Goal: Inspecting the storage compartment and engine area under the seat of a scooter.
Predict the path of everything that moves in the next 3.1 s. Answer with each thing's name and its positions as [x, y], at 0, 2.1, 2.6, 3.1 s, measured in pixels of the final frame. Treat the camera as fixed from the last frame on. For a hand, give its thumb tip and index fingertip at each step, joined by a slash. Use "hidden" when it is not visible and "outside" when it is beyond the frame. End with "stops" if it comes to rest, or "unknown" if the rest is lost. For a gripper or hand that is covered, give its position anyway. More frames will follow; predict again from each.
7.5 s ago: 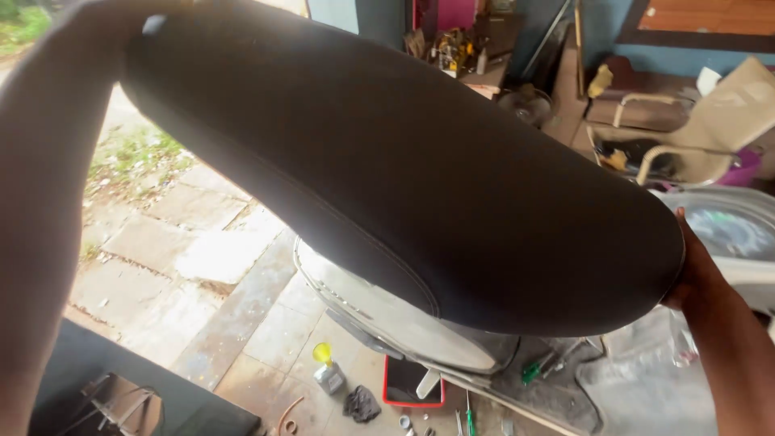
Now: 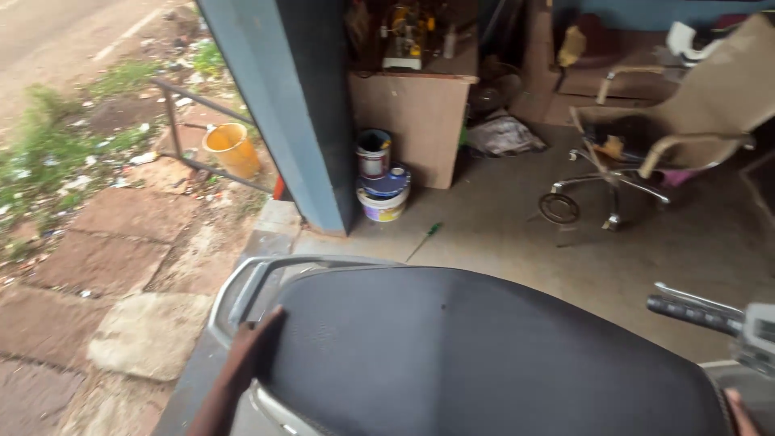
black scooter seat: [472, 363] outside outside outside
black plastic scooter storage tub: hidden [449, 357] [428, 349] [389, 317]
left hand: [277, 311]/[262, 328] [332, 326]/[296, 303] [279, 278]/[264, 283] [251, 250]/[250, 263]

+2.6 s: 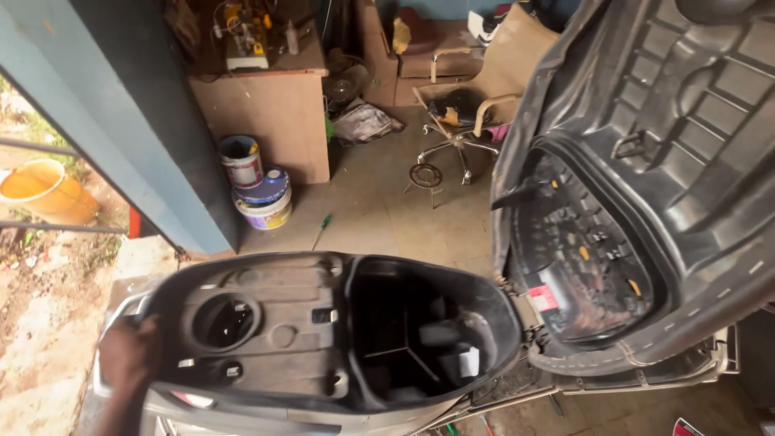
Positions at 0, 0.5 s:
black scooter seat: [648, 188] [621, 173]
black plastic scooter storage tub: [339, 329] [295, 315]
left hand: [155, 316]/[137, 329] [107, 298]/[110, 314]

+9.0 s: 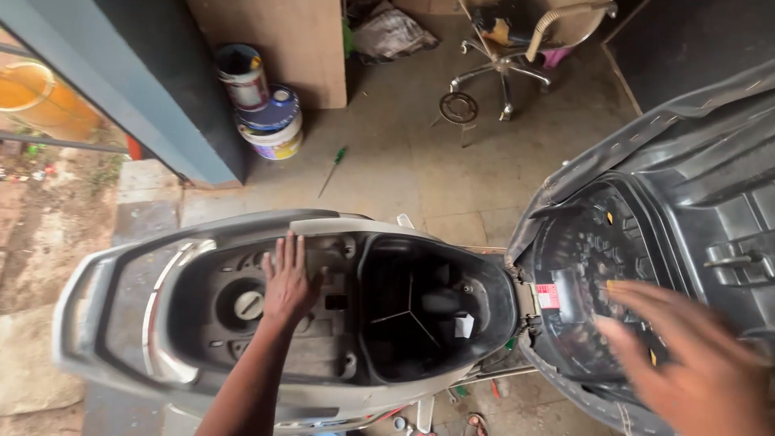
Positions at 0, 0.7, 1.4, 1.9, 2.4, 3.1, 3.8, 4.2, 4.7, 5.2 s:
small metal bolt: hidden hidden [408, 282] [352, 246] [348, 250] [349, 248] [350, 246] hidden hidden hidden
left hand: [324, 268]/[297, 234] [332, 262]/[303, 232] [329, 264]/[300, 233] [329, 267]/[300, 236] [329, 267]/[300, 238] [329, 267]/[300, 237] [312, 256]/[291, 221] stops
right hand: [603, 324]/[616, 295] [453, 300]/[458, 302] [410, 286]/[408, 278] [360, 247]/[356, 238] [349, 257]/[348, 248] [347, 254]/[344, 245] [352, 250]/[348, 244] stops

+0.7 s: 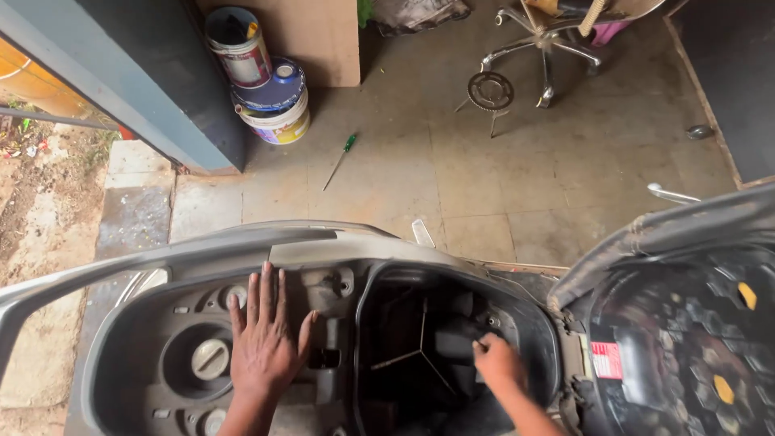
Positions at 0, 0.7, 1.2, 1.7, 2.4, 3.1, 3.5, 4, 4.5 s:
small metal bolt: hidden [418, 317] [343, 291] [338, 296] [339, 294] [340, 291] hidden hidden hidden
left hand: [314, 314]/[277, 272] [311, 315]/[273, 273] [311, 319]/[273, 277] [310, 321]/[273, 279] [311, 319]/[274, 277] [288, 304]/[261, 257] stops
right hand: [473, 345]/[479, 346] [420, 322]/[419, 311] [354, 291]/[350, 277] [339, 303]/[339, 290] [337, 301]/[333, 289] [343, 296]/[339, 287] [345, 292]/[339, 286] [349, 291]/[349, 283] [341, 293]/[347, 285]

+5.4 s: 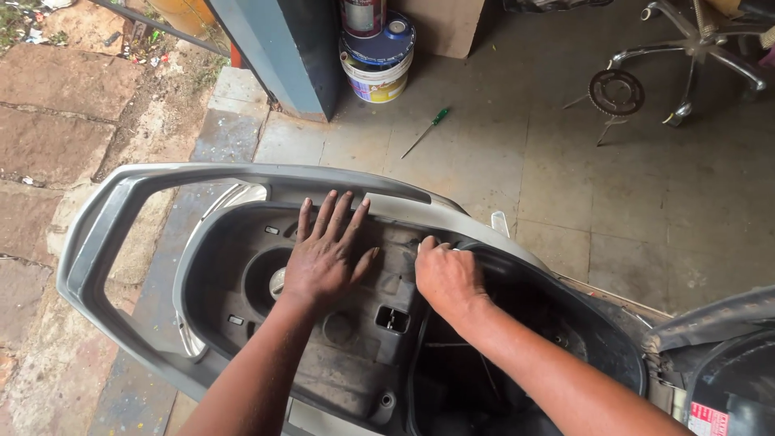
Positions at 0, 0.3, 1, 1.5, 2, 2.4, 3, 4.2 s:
dark grey fabric pouch: hidden hidden hidden hidden [485, 388] [540, 357] [483, 314] [483, 314]
left hand: [376, 251]/[362, 197] [376, 252]/[364, 198] [376, 251]/[363, 197] [375, 252]/[364, 198] [373, 253]/[362, 198] [372, 254]/[362, 200] [375, 254]/[365, 201] [361, 254]/[347, 200]
right hand: [425, 252]/[436, 257] [431, 258]/[438, 255] [431, 258]/[437, 246] [481, 300]/[491, 312] [503, 382]/[500, 371] [558, 337]/[562, 326] [546, 336]/[553, 317] [461, 367]/[465, 358]

